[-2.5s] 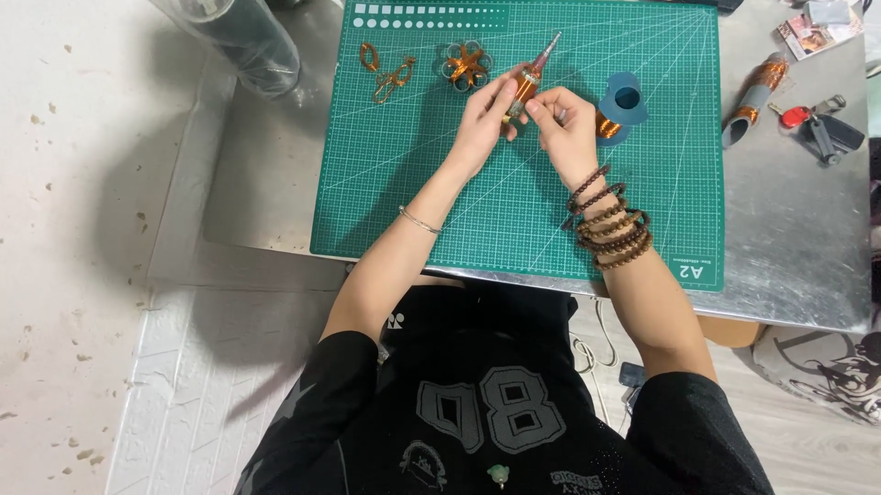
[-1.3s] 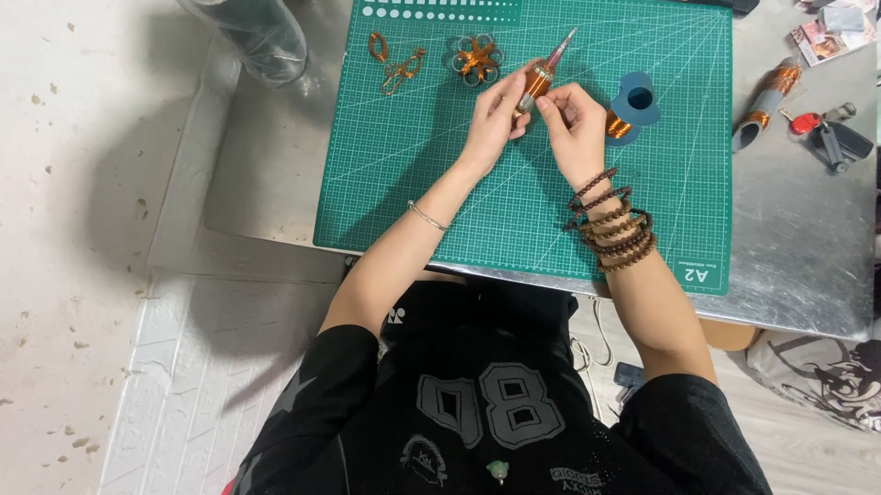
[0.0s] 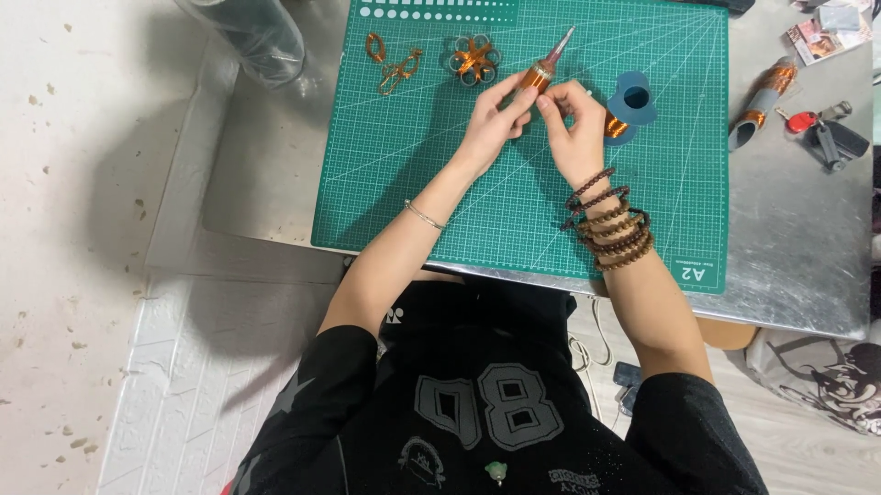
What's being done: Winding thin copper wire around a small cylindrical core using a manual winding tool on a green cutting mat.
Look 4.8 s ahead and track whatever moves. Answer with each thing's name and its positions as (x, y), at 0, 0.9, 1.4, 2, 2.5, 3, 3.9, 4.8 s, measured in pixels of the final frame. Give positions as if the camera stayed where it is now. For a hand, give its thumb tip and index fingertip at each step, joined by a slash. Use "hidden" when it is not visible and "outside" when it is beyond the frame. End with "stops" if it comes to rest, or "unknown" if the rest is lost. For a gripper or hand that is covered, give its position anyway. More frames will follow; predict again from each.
left hand: (537, 91)/(544, 70) (530, 85)/(547, 71) (539, 93)/(540, 66) (531, 86)/(540, 67) (532, 83)/(544, 90) (533, 87)/(547, 80) (527, 85)/(538, 76) (521, 81)/(529, 70)

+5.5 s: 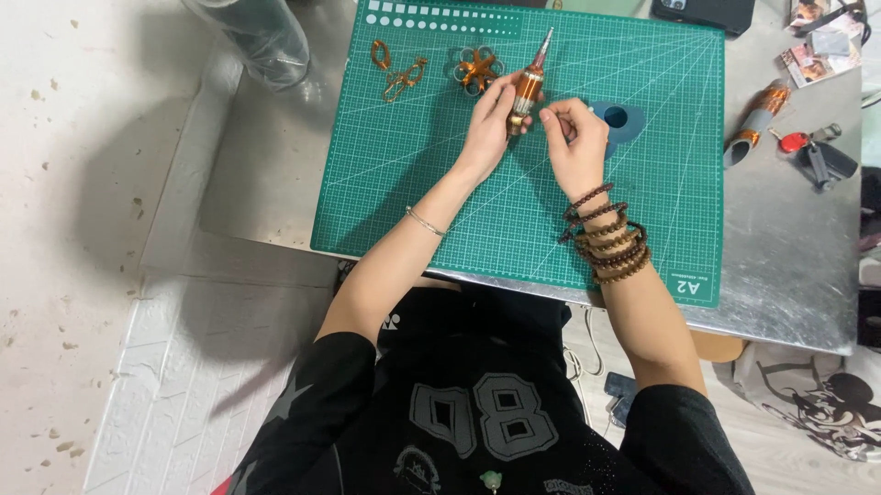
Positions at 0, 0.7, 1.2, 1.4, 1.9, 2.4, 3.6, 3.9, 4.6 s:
left hand: (514, 87)/(530, 75) (513, 86)/(516, 56) (530, 98)/(530, 69) (533, 99)/(531, 69) (520, 89)/(533, 65) (527, 93)/(538, 63) (531, 96)/(543, 65) (530, 92)/(540, 78) (529, 89)/(541, 80)

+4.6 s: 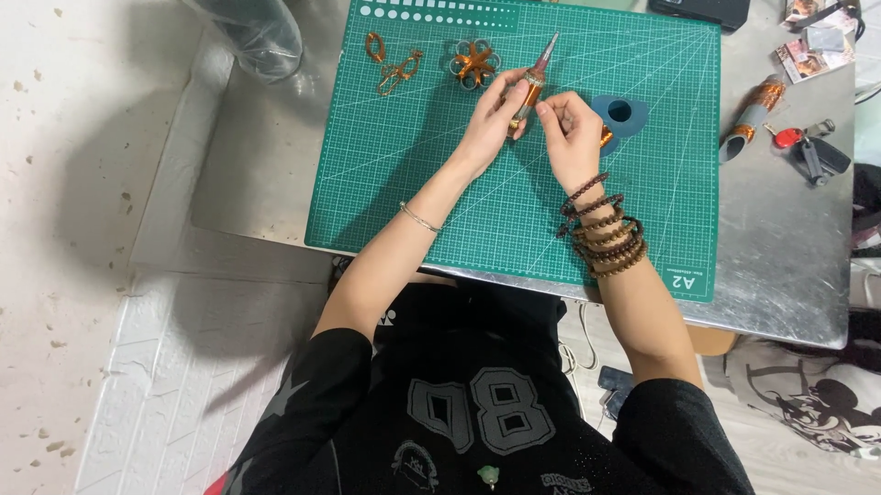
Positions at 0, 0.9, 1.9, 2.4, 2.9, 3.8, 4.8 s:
left hand: (525, 83)/(538, 75) (528, 87)/(543, 95) (526, 86)/(539, 68) (534, 93)/(544, 72) (540, 100)/(548, 76) (540, 100)/(546, 79) (539, 100)/(544, 81)

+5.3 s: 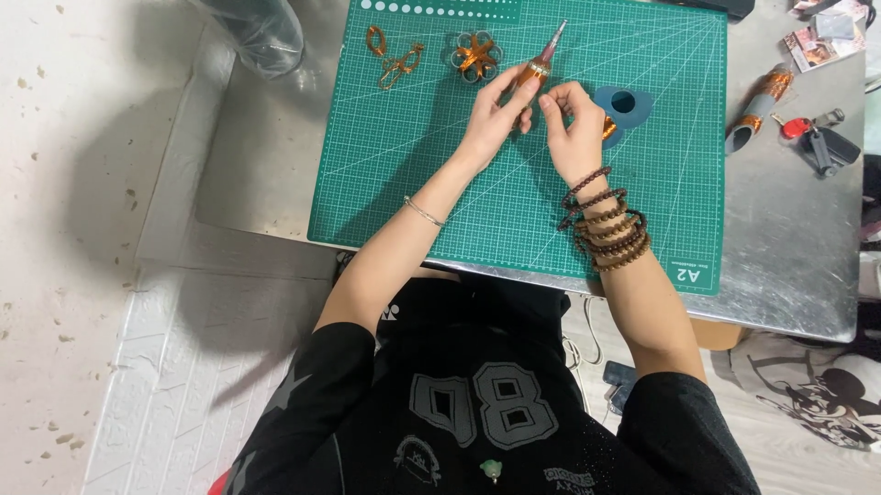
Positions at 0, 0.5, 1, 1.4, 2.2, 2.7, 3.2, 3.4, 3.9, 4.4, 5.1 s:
left hand: (535, 84)/(541, 64) (517, 73)/(532, 55) (530, 80)/(530, 47) (520, 74)/(538, 49) (521, 76)/(534, 44) (524, 79)/(518, 42) (519, 73)/(525, 37) (528, 80)/(532, 41) (532, 81)/(545, 56) stops
right hand: (544, 94)/(546, 107) (549, 92)/(551, 106) (540, 96)/(542, 87) (544, 95)/(542, 115) (543, 94)/(541, 104) (551, 91)/(549, 102) (558, 87)/(555, 99) (553, 89)/(552, 99) (542, 96)/(535, 107) stops

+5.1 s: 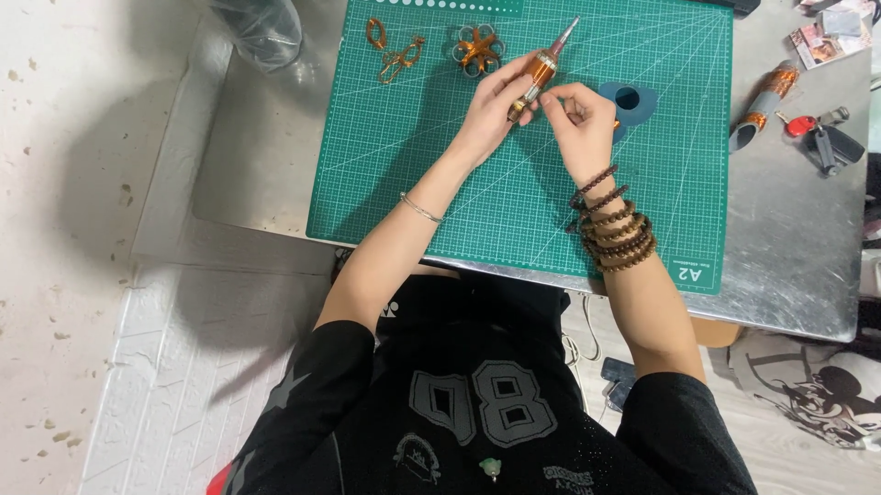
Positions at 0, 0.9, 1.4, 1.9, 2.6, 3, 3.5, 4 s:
left hand: (531, 78)/(545, 52) (530, 76)/(547, 51) (533, 76)/(547, 55) (534, 77)/(550, 61) (536, 73)/(553, 68) (541, 81)/(552, 66) (546, 86)/(555, 68) (535, 78)/(544, 60)

